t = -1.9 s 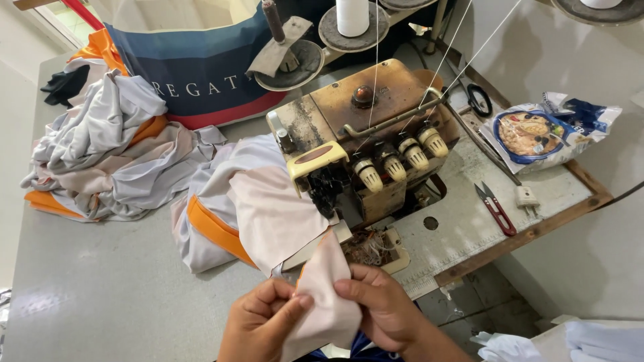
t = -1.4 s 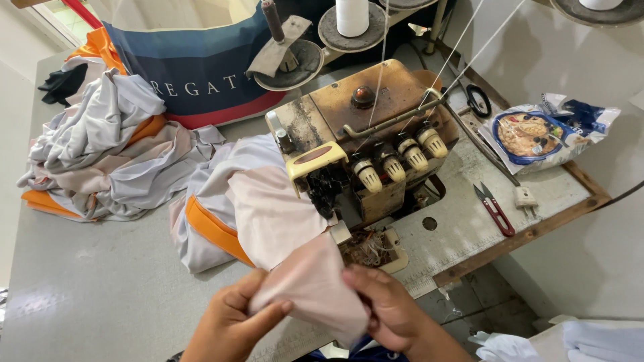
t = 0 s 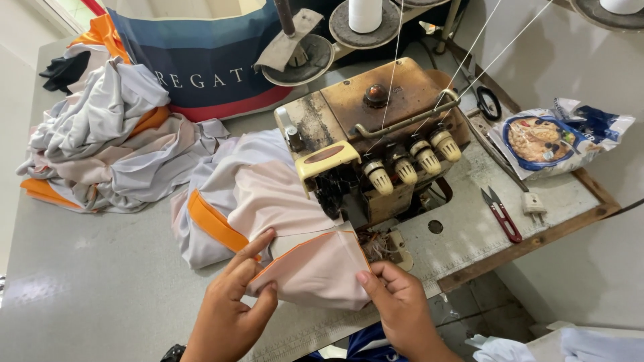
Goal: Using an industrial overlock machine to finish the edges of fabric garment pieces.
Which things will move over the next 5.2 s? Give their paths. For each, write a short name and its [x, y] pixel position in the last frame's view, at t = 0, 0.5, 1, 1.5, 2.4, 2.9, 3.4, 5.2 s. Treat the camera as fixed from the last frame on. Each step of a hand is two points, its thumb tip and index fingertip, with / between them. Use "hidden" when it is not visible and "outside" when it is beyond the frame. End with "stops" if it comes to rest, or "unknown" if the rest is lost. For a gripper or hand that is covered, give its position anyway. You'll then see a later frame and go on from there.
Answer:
white and pink garment with orange trim: [264, 219] [251, 198] [244, 193] [221, 190] [220, 204] [218, 204] [175, 248] outside
red-handled thread snips: [502, 215] [502, 215] [502, 215] [502, 215] [374, 258] [308, 225] [331, 269] outside
left hand: [270, 286]/[263, 292] [318, 240]/[314, 234] [331, 241]/[321, 226] [303, 189]/[302, 173] [300, 226]/[288, 232] [295, 223]/[285, 231] [4, 336]/[9, 347] unknown
right hand: [361, 275]/[355, 285] [348, 252]/[341, 262] [356, 262]/[344, 239] [366, 253]/[355, 228] [369, 268]/[369, 237] [315, 231]/[315, 211] [340, 275]/[337, 244] outside

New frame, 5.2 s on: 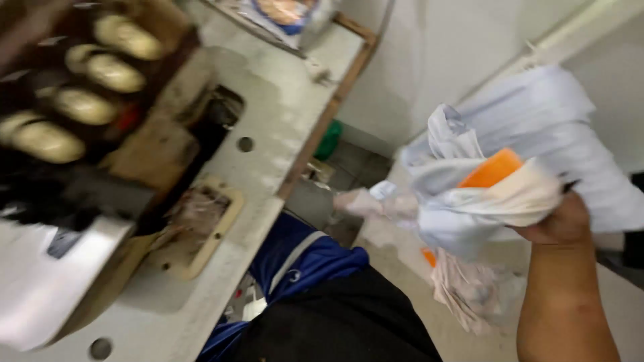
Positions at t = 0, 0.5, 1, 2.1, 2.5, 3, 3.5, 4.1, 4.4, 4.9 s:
white and pink garment with orange trim: [473, 196] [460, 271] hidden hidden hidden hidden hidden hidden hidden hidden
red-handled thread snips: [567, 188] [526, 235] [294, 128] [325, 111] stops
right hand: [519, 256]/[521, 252] [503, 239]/[514, 233] [305, 137]/[291, 118] unknown

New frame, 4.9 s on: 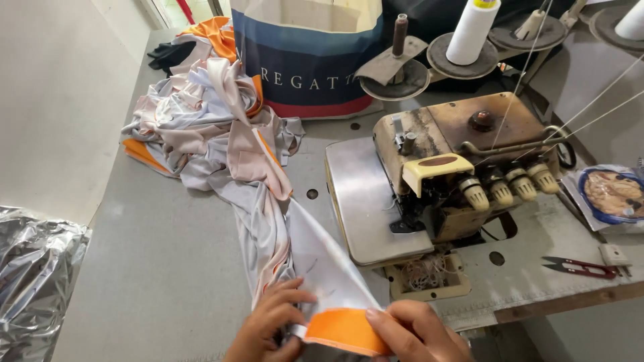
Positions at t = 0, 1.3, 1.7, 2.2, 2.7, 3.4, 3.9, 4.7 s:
white and pink garment with orange trim: [297, 261] [309, 225] [312, 229] [316, 231] [321, 228] [320, 227] [310, 218] [321, 247]
red-handled thread snips: [581, 267] [581, 267] [581, 267] [581, 267] [581, 267] [581, 267] [599, 270] [504, 271]
left hand: [297, 334]/[304, 330] [343, 251]/[359, 237] [387, 265]/[408, 258] [395, 256]/[409, 249] [392, 244]/[410, 242] [380, 246]/[405, 239] [381, 226]/[395, 217] [370, 216]/[341, 195]
right hand: [371, 351]/[370, 306] [419, 266]/[418, 242] [428, 258]/[428, 241] [429, 246]/[418, 230] [427, 238]/[425, 225] [425, 234]/[425, 223] [531, 246]/[534, 244] [508, 278]/[490, 267]

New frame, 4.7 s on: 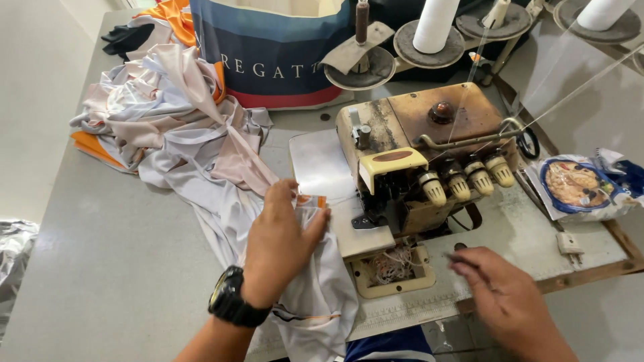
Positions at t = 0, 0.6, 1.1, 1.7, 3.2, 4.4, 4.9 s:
white and pink garment with orange trim: [272, 246] [292, 261] [289, 262] [272, 257] [225, 255] outside outside
red-handled thread snips: [463, 261] [337, 219] [332, 214] [309, 240] [508, 244] stops
left hand: [326, 211]/[298, 190] [296, 212]/[304, 213] [288, 216]/[296, 219] [289, 224]/[292, 233] [218, 306]/[182, 247] unknown
right hand: [463, 269]/[449, 258] [337, 231]/[339, 204] [337, 226]/[335, 205] [313, 250]/[315, 223] [275, 288]/[281, 281] [89, 215]/[96, 158] [144, 224]/[167, 207]

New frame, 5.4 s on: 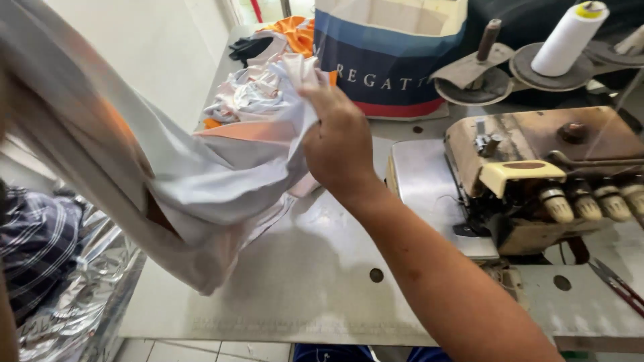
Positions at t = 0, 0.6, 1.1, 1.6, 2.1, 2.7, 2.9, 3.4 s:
white and pink garment with orange trim: [181, 176] [297, 259] [291, 278] [319, 294] [352, 275] [425, 282] [431, 284] [401, 261]
left hand: [75, 186]/[103, 128] [352, 237]/[369, 242] [335, 260]/[321, 241] [314, 177]/[312, 184] [413, 254]/[416, 211] [429, 295]/[403, 288] [337, 268]/[319, 270] [486, 275]/[490, 252]
right hand: [325, 125]/[298, 89] [419, 311]/[400, 298] [375, 309]/[382, 301] [456, 331]/[437, 318] [463, 287]/[456, 276] [585, 305]/[579, 298] [558, 301]/[558, 293] [494, 266]/[486, 252]

